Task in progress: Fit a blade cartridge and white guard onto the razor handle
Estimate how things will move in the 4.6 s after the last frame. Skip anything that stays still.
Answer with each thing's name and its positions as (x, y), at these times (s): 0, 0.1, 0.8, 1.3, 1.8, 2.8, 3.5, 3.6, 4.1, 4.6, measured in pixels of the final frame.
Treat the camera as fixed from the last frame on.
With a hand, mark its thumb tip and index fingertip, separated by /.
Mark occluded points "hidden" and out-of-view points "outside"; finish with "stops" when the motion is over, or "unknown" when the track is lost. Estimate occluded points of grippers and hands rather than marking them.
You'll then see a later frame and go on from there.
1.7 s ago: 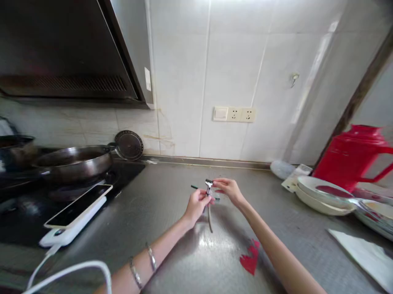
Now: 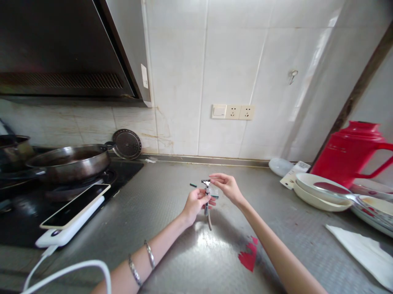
black and silver razor: (207, 197) (207, 197) (207, 197) (200, 189) (199, 186) (202, 198) stops
green blade cartridge: (193, 185) (193, 185) (193, 185) (193, 185) (193, 185) (193, 185) (193, 185) (193, 185) (195, 182) (204, 190)
left hand: (213, 195)/(208, 194) (213, 195)/(209, 194) (212, 194)/(210, 194) (202, 185)/(205, 184) (200, 181)/(205, 181) (178, 179)/(185, 178) (190, 185)/(191, 182) (191, 186)/(193, 184) (192, 184)/(194, 184) (201, 190)/(203, 190)
right hand: (211, 181)/(209, 177) (211, 181)/(209, 178) (212, 181)/(211, 178) (215, 178)/(213, 178) (199, 195)/(202, 201) (202, 202)/(205, 206) (225, 186)/(226, 193) (225, 186)/(227, 193) (221, 185)/(221, 189) (209, 191)/(207, 189)

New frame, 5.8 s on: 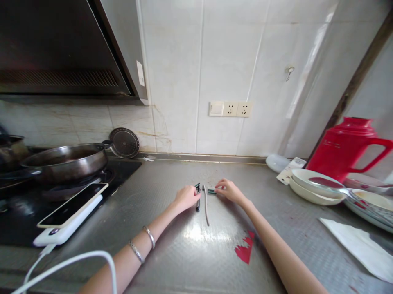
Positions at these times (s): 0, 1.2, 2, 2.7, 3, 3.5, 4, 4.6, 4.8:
black and silver razor: (198, 198) (203, 184) (256, 189) (257, 192) stops
white toothbrush: (206, 205) (206, 205) (212, 203) (213, 193) (220, 197) (255, 180) (266, 191) (263, 192) (269, 201)
left hand: (201, 195)/(196, 201) (206, 193)/(201, 193) (207, 202)/(202, 206) (208, 196)/(206, 200) (214, 202)/(212, 204) (215, 194)/(212, 197) (212, 193)/(213, 185) stops
right hand: (216, 190)/(215, 190) (201, 184)/(202, 181) (256, 189)/(253, 191) (233, 184)/(230, 184) (213, 192)/(214, 187) (249, 174)/(248, 173) (264, 191)/(262, 195) (265, 192)/(262, 195) (255, 184)/(253, 181)

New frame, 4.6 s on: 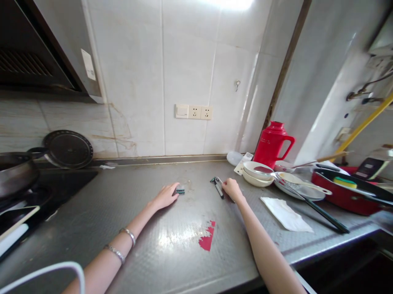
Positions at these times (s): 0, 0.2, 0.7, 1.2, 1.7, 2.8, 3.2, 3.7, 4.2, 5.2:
white toothbrush: (223, 185) (222, 194) stops
clear plastic cartridge case: (180, 190) (182, 190) (194, 193) (225, 183) (231, 184) (229, 187) stops
left hand: (177, 194)/(180, 185) (180, 194)/(181, 184) (192, 200)/(194, 186) (190, 191)/(193, 182) (188, 190)/(192, 184) (138, 195)/(140, 191) (137, 197)/(139, 192) stops
right hand: (225, 185)/(223, 188) (217, 179)/(216, 177) (198, 202)/(194, 189) (229, 190)/(222, 181) (236, 189)/(229, 181) (197, 188)/(194, 186) (197, 190)/(194, 188) (198, 190)/(195, 187) (198, 190)/(195, 187) (220, 192)/(220, 192)

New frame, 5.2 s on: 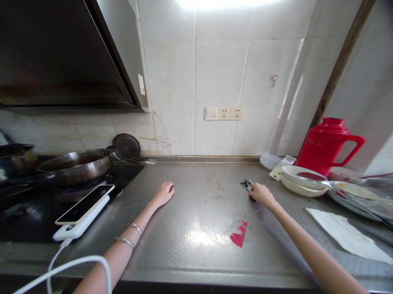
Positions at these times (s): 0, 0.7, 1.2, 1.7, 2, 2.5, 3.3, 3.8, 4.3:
black and silver razor: (249, 189) (211, 182) (206, 186) (193, 191) stops
white toothbrush: (252, 185) (252, 185) (252, 185) (252, 185) (252, 185) (260, 194) (214, 195) (201, 194) (201, 194)
left hand: (173, 189)/(174, 185) (210, 182)/(211, 187) (209, 184)/(209, 192) (195, 187)/(193, 190) (193, 188)/(192, 188) (196, 192)/(190, 194) (194, 193)/(192, 195) (195, 191)/(192, 195) (184, 180)/(180, 188)
right hand: (252, 193)/(252, 195) (216, 188)/(213, 184) (208, 191)/(209, 191) (228, 190)/(226, 191) (249, 191)/(246, 192) (260, 195)/(267, 201) (214, 195)/(216, 199) (198, 192)/(203, 194) (250, 186)/(243, 180)

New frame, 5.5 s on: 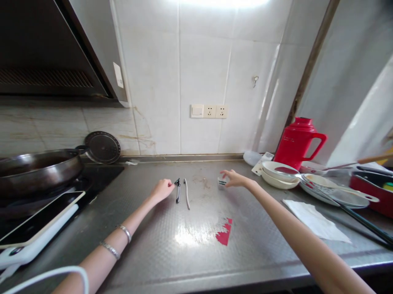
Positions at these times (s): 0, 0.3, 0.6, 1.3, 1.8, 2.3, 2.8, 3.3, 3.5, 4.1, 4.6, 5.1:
black and silver razor: (178, 190) (178, 190) (178, 190) (178, 190) (178, 190) (178, 190) (178, 190) (178, 190) (178, 190) (169, 186) (166, 192) (165, 192)
clear plastic cartridge case: (222, 181) (200, 186) (194, 188) stops
left hand: (173, 185)/(172, 189) (167, 188)/(167, 192) (162, 190)/(162, 194) (151, 185)/(151, 181) (148, 186)/(148, 184) (148, 187)/(148, 184) (148, 187)/(148, 184) (173, 184)/(172, 187) (181, 188)/(177, 191) (173, 181)/(173, 183) (170, 183)/(170, 191) (170, 182)/(167, 191)
right hand: (227, 186)/(219, 174) (205, 191)/(196, 178) (198, 193)/(190, 181) (217, 182)/(213, 179) (221, 186)/(219, 184) stops

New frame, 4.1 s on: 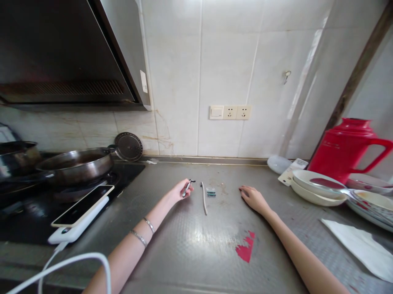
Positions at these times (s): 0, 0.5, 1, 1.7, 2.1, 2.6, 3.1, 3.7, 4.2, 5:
black and silver razor: (187, 188) (184, 193) (183, 194) (190, 184) (194, 186) (197, 187) stops
white toothbrush: (204, 198) (204, 198) (204, 198) (204, 198) (204, 198) (204, 197) (212, 177) (213, 177) (210, 179) (214, 179)
left hand: (191, 182)/(191, 185) (188, 185)/(187, 192) (187, 184)/(184, 193) (192, 178)/(195, 181) (197, 181)/(197, 182) (201, 183)/(200, 182) (199, 181)/(196, 181) (201, 183)/(197, 184) (202, 185)/(198, 185) (202, 187)/(198, 186)
right hand: (242, 193)/(239, 190) (243, 193)/(239, 190) (243, 193)/(239, 190) (243, 193)/(239, 189) (242, 191)/(239, 187) (202, 197)/(207, 200) (220, 182)/(216, 184) (220, 177)/(218, 180) (218, 178)/(215, 179) (220, 178)/(219, 179)

